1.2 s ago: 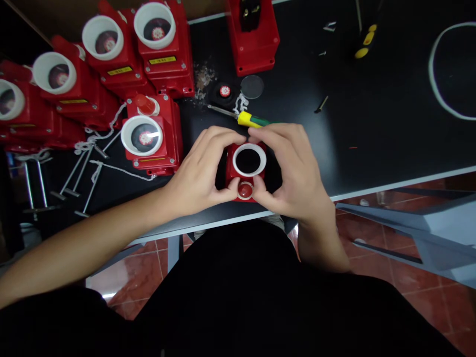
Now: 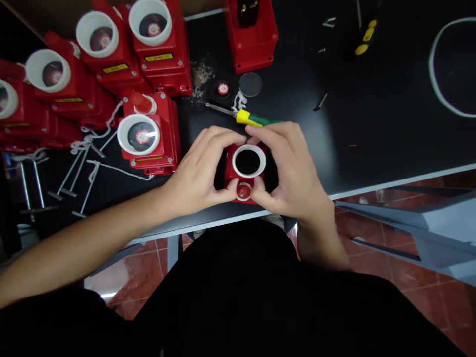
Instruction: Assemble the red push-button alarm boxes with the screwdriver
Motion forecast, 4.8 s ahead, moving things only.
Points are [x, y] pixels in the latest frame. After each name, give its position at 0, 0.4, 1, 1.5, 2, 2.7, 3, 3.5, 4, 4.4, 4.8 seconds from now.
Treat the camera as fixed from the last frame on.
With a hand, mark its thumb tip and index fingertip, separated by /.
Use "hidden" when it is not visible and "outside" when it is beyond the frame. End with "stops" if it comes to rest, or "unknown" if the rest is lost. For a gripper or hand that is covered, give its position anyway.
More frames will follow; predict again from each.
left hand: [238, 180]/[251, 145] [237, 179]/[252, 145] [238, 182]/[252, 147] [244, 185]/[253, 149] [246, 187]/[254, 148] [244, 185]/[254, 145] [245, 185]/[254, 147] [246, 188]/[253, 142] [249, 192]/[254, 146] [247, 186]/[247, 143] [246, 189]/[247, 144]
right hand: [251, 179]/[240, 133] [251, 180]/[241, 132] [245, 184]/[239, 134] [247, 185]/[238, 135] [249, 187]/[238, 136] [255, 187]/[238, 139] [250, 187]/[236, 139] [258, 187]/[236, 135] [252, 188]/[238, 135] [247, 185]/[237, 133] [246, 184]/[235, 139]

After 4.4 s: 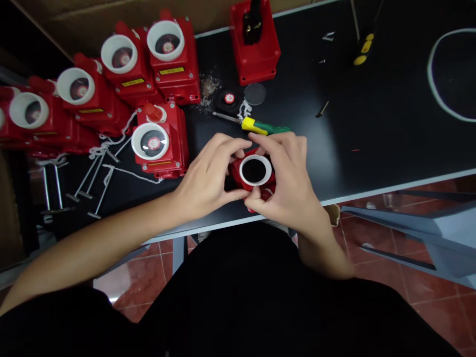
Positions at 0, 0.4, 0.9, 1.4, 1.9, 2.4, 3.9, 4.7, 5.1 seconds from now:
red box cover with white ring: [254, 179] [251, 178] [254, 182] [238, 173] [239, 167] [243, 157] [241, 128] stops
red box base with switch: [255, 43] [255, 43] [255, 43] [255, 43] [242, 47] [329, 129] [250, 168] [257, 162] [256, 169]
black push button with red center: [229, 99] [229, 99] [229, 99] [229, 99] [229, 99] [229, 99] [229, 96] [312, 7] [250, 166]
left hand: [253, 189]/[253, 148] [251, 192]/[253, 148] [237, 190]/[238, 183] [229, 185]/[235, 183] [217, 178]/[239, 167] [224, 166]/[241, 153] [241, 185]/[247, 162] [241, 188]/[238, 164] [242, 182]/[246, 154]
right hand: [252, 188]/[244, 139] [252, 187]/[242, 144] [260, 190]/[256, 163] [272, 178]/[264, 173] [241, 88]/[243, 62] [365, 165]/[344, 158] [218, 106]/[220, 105] [304, 16]/[298, 11] [250, 169]/[241, 165]

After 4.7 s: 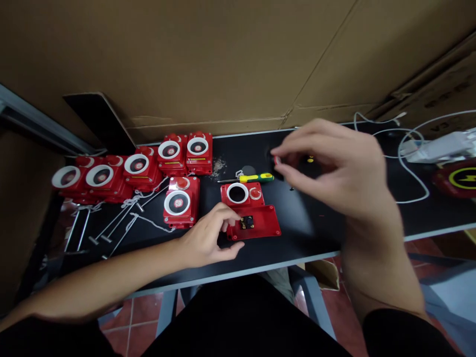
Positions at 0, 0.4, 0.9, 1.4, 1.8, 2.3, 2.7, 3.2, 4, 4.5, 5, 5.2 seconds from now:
red box base with switch: [254, 222] [253, 226] [252, 227] [252, 226] [253, 223] [257, 223] [259, 222] [260, 231] [257, 235] stops
black push button with red center: [275, 161] [249, 223] [244, 225] [246, 223] [247, 222] [247, 223] [249, 223] [250, 229] stops
clear round disc: [248, 171] [248, 171] [248, 171] [248, 171] [248, 171] [252, 169] [253, 168] [251, 172] [260, 206] [251, 226] stops
left hand: [241, 241]/[240, 222] [242, 235]/[245, 214] [237, 229]/[239, 225] [241, 232]/[239, 222] [240, 235]/[245, 217] [235, 238]/[252, 233] [234, 237]/[251, 232] [235, 239]/[251, 239] [244, 240]/[245, 218] [248, 247]/[247, 216] stops
right hand: [272, 165]/[269, 162] [249, 226]/[242, 222] [247, 225]/[246, 226] [248, 222]/[242, 216] [250, 170]/[241, 165] [247, 172]/[242, 166] [249, 172]/[241, 165] [250, 179]/[242, 169] [262, 214]/[255, 196] [255, 236]/[251, 220] [255, 242]/[253, 216] [276, 199]/[269, 189]

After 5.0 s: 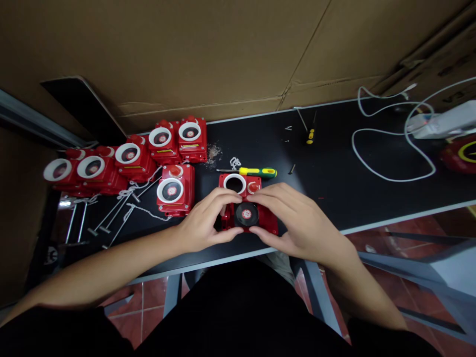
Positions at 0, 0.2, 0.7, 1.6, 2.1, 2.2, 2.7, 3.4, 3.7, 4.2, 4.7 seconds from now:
red box cover with white ring: [240, 185] [240, 185] [239, 186] [262, 214] [255, 216] [255, 216] [254, 215] [252, 215] [249, 211] [239, 199] [237, 199]
red box base with switch: [251, 218] [252, 218] [248, 218] [248, 218] [253, 224] [253, 224] [253, 223] [254, 222] [252, 219] [240, 207] [239, 208]
black push button with red center: [246, 214] [246, 214] [246, 214] [246, 214] [246, 214] [246, 214] [247, 213] [244, 212] [242, 210] [231, 200] [228, 199]
clear round disc: [246, 213] [247, 213] [247, 213] [247, 213] [247, 213] [247, 213] [247, 213] [243, 212] [241, 210] [230, 200] [228, 199]
left hand: [244, 231]/[245, 202] [244, 233]/[243, 200] [245, 277]/[238, 280] [234, 296]/[236, 306] [246, 240]/[247, 201] [246, 234]/[249, 200] [243, 229]/[251, 200] [239, 232]/[244, 188] [238, 227]/[241, 184] [234, 220]/[226, 176] [229, 215]/[222, 177]
right hand: [251, 226]/[249, 201] [273, 183]/[266, 173] [250, 190]/[249, 189] [285, 215]/[278, 212] [275, 218]/[270, 213] [274, 218]/[270, 213] [270, 219]/[266, 213] [262, 233]/[270, 195] [265, 229]/[270, 194] [257, 214]/[251, 185] [317, 109]/[303, 108]

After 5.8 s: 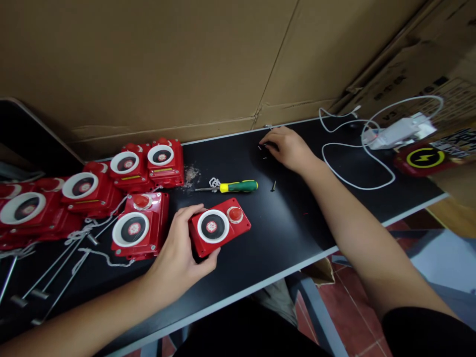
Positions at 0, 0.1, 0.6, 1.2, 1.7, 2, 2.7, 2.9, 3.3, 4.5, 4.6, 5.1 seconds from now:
green and yellow screwdriver: [227, 187] [227, 187] [227, 187] [227, 187] [227, 187] [227, 187] [227, 187] [227, 187] [228, 188] [266, 163] [266, 163] [267, 168]
small silver screw: [260, 147] [261, 146] [282, 135] [266, 163] [234, 197] [232, 199] [233, 198] [233, 197] [233, 198] [233, 199] [233, 199] [235, 204]
right hand: [266, 146]/[256, 148] [265, 147]/[257, 149] [284, 137]/[274, 134] [264, 162]/[261, 163] [237, 197]/[231, 197] [233, 201]/[228, 201] [240, 194]/[229, 193] [246, 183]/[238, 183] [244, 195]/[237, 182] [282, 152]/[265, 144] [284, 147]/[265, 144] [283, 154]/[267, 145]

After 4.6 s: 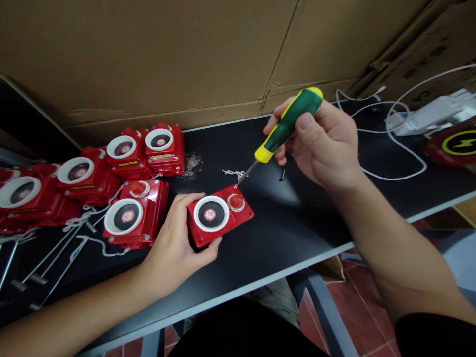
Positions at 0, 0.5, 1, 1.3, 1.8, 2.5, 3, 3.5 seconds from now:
green and yellow screwdriver: [274, 142] [274, 146] [275, 147] [277, 147] [277, 149] [255, 143] [262, 149] [252, 154]
small silver screw: [236, 187] [236, 187] [235, 186] [236, 185] [238, 185] [241, 189] [247, 189] [252, 194]
right hand: [297, 116]/[273, 121] [295, 126]/[276, 120] [292, 137]/[279, 121] [298, 135]/[282, 120] [297, 137]/[281, 126] [268, 146]/[262, 147] [237, 164]/[270, 143] [257, 141]/[254, 103]

